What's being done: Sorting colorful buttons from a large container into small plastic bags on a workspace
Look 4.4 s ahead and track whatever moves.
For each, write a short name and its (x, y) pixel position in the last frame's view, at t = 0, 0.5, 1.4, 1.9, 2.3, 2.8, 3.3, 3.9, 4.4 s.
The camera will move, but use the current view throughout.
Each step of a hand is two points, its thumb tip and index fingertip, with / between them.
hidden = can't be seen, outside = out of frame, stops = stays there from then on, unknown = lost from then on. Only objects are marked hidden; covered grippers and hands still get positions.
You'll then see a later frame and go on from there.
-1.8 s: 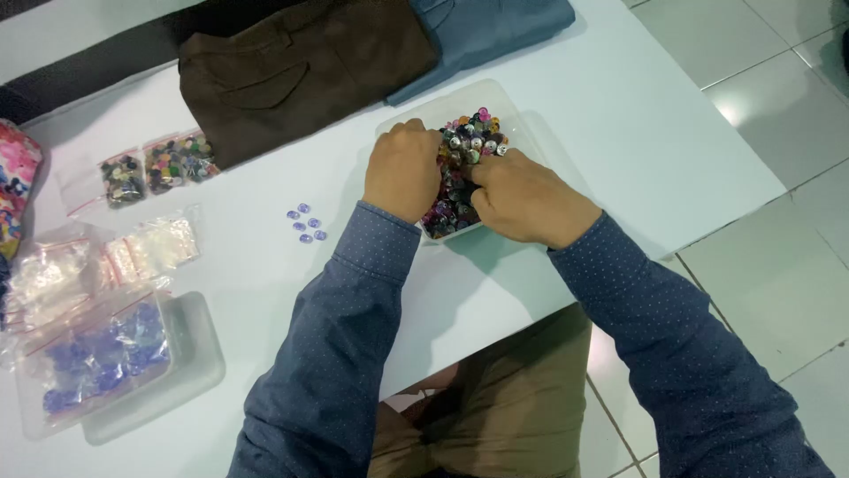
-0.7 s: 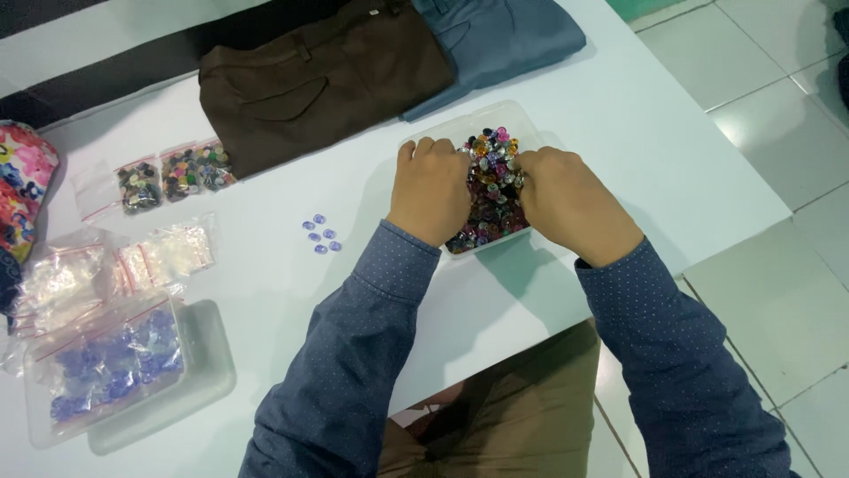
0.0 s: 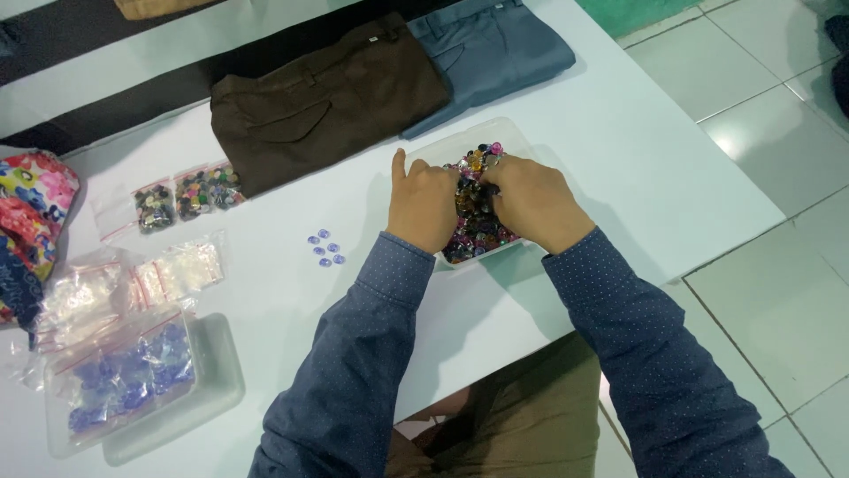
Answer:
left hand: (439, 195)/(451, 182) (439, 192)/(451, 185) (456, 168)/(457, 153) (446, 176)/(455, 163) (443, 176)/(452, 163) (446, 176)/(457, 163) (435, 184)/(449, 179) (437, 190)/(452, 172) (438, 188)/(451, 171)
right hand: (501, 196)/(491, 181) (492, 192)/(470, 180) (476, 184)/(470, 164) (487, 208)/(475, 180) (480, 159)/(481, 143) (500, 160)/(480, 139) (504, 156)/(485, 131) (500, 173)/(485, 149) (486, 179)/(463, 163)

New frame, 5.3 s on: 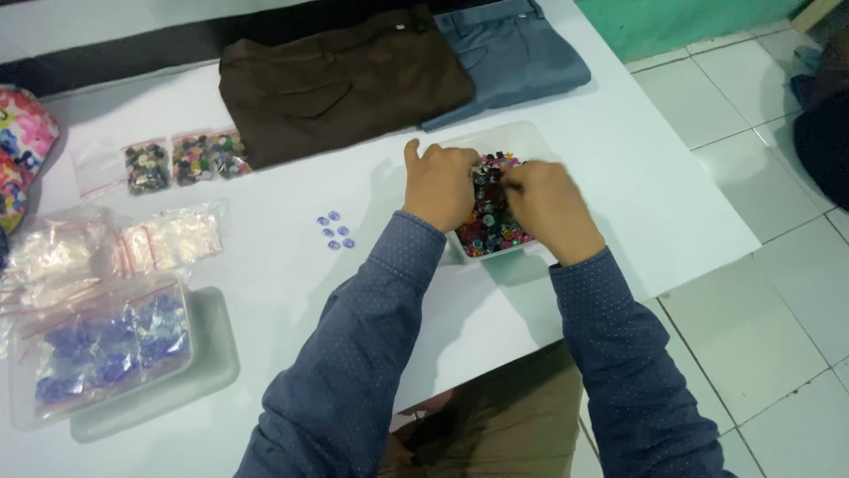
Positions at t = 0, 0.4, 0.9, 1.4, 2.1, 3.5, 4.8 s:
small clear zip bag: hidden hidden hidden hidden hidden (170, 234) (306, 167)
purple button: hidden hidden (391, 242) (355, 259) (349, 255) stops
left hand: (459, 177)/(472, 167) (489, 190)/(503, 158) (363, 256)/(362, 249) (339, 274)/(340, 269) (323, 276)/(318, 248) (284, 241)/(232, 216) (300, 186)/(303, 183)
right hand: (512, 191)/(502, 183) (512, 181)/(505, 154) (378, 258)/(373, 221) (349, 266)/(345, 262) (362, 258)/(343, 242) (170, 234)/(170, 227) (313, 175)/(316, 144)

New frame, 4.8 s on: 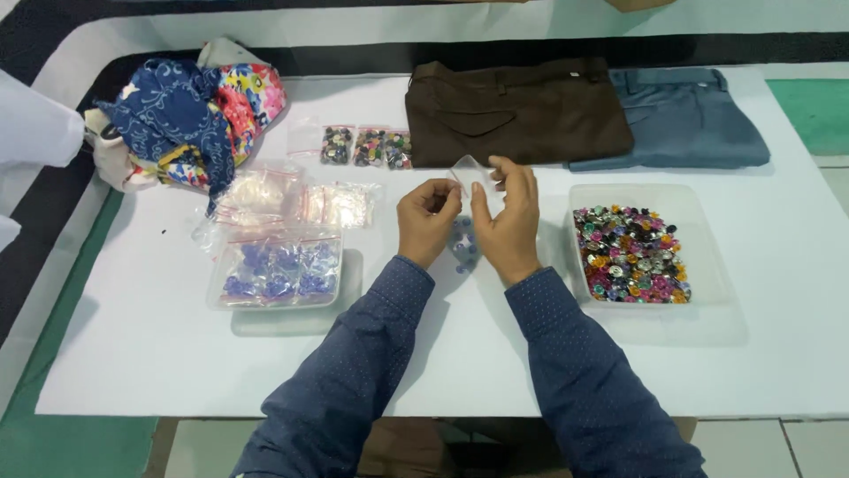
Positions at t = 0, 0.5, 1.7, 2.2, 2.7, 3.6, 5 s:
small clear zip bag: (471, 177) (451, 175) (460, 211) (429, 194) (429, 193) (433, 196) (441, 201)
left hand: (457, 191)/(459, 189) (461, 203)/(460, 200) (469, 225)/(467, 185) (444, 201)/(427, 161) (447, 205)/(425, 163) (454, 206)/(427, 167) (461, 206)/(432, 168)
right hand: (478, 185)/(491, 160) (441, 210)/(450, 190) (468, 202)/(465, 193) (471, 218)/(449, 207) (462, 219)/(452, 210) (464, 231)/(454, 219) (466, 246)/(460, 236)

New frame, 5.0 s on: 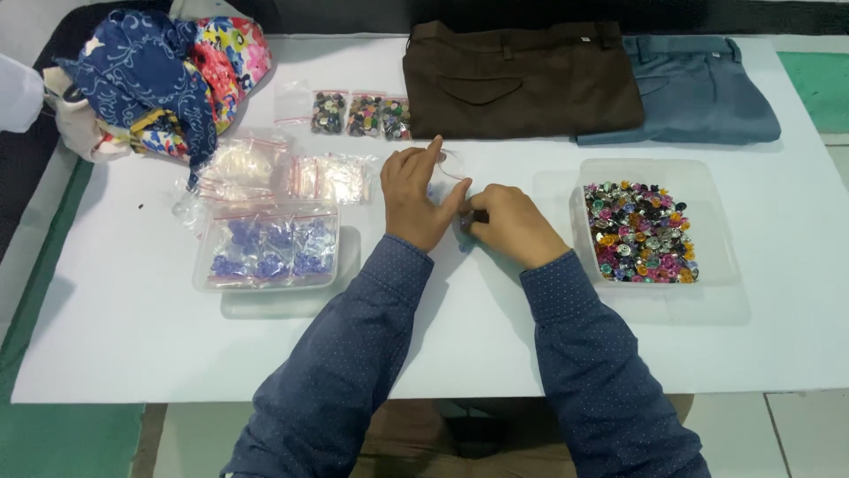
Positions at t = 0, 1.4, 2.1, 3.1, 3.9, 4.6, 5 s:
small clear zip bag: (448, 175) (457, 181) (476, 184) (465, 198) (458, 206) (305, 236) (316, 232)
left hand: (469, 181)/(439, 138) (479, 188)/(454, 146) (492, 196)/(471, 150) (459, 198)/(451, 198) (431, 213)/(425, 205) (307, 262)/(290, 256) (305, 255)/(281, 245)
right hand: (474, 224)/(467, 212) (480, 238)/(475, 232) (496, 183)/(472, 162) (473, 207)/(474, 205) (462, 210)/(463, 202) (305, 218)/(308, 210) (326, 231)/(334, 228)

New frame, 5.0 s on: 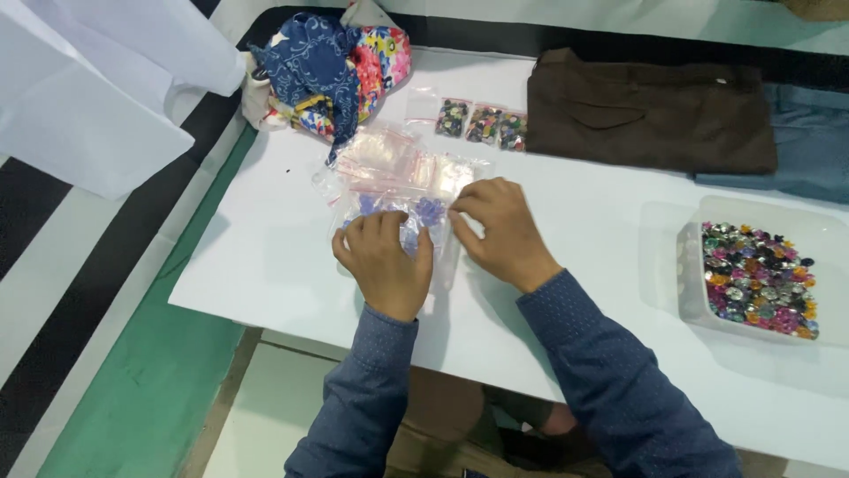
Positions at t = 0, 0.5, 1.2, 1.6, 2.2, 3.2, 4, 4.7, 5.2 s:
left hand: (421, 234)/(406, 220) (531, 233)/(539, 220) (540, 227)/(543, 214) (576, 230)/(585, 212) (724, 278)/(737, 248) (756, 238)/(771, 230) (765, 246)/(770, 229) (760, 242)/(762, 224) (758, 247)/(761, 226)
right hand: (448, 216)/(453, 215) (563, 235)/(563, 224) (582, 300)/(583, 285) (654, 337)/(644, 314) (781, 317)/(791, 261) (770, 292)/(753, 275) (749, 290)/(780, 270) (785, 274)/(778, 250) (791, 278)/(787, 266)

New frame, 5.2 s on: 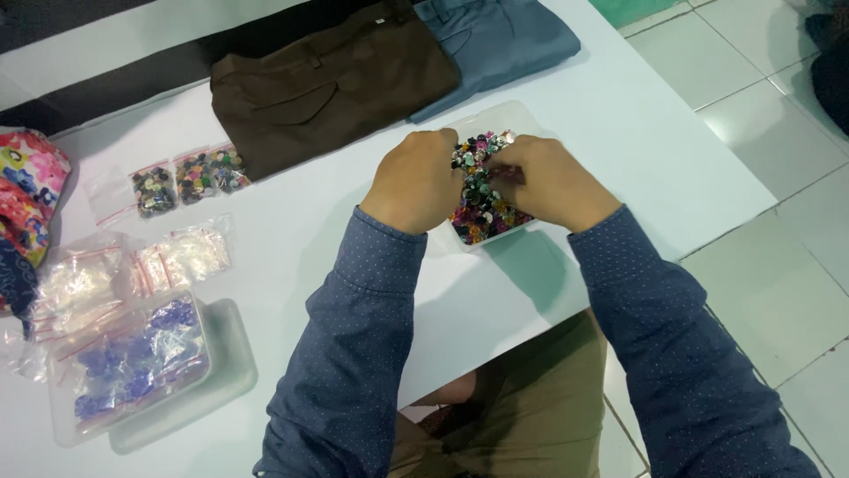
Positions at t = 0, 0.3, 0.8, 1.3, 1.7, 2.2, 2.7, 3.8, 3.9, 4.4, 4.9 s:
left hand: (448, 174)/(445, 151) (446, 170)/(445, 153) (445, 176)/(441, 152) (449, 177)/(441, 153) (447, 182)/(442, 158) (455, 194)/(456, 194) (447, 177)/(455, 166) (500, 205)/(500, 180) (486, 197)/(488, 183) (448, 151)/(461, 137) (443, 160)/(461, 151)
right hand: (493, 178)/(487, 168) (453, 189)/(456, 178) (513, 179)/(508, 160) (491, 154)/(477, 128) (480, 196)/(490, 170) (510, 190)/(502, 180) (501, 196)/(486, 174) (543, 166)/(530, 154) (529, 182)/(518, 173) (501, 182)/(487, 166) (504, 157)/(495, 151)

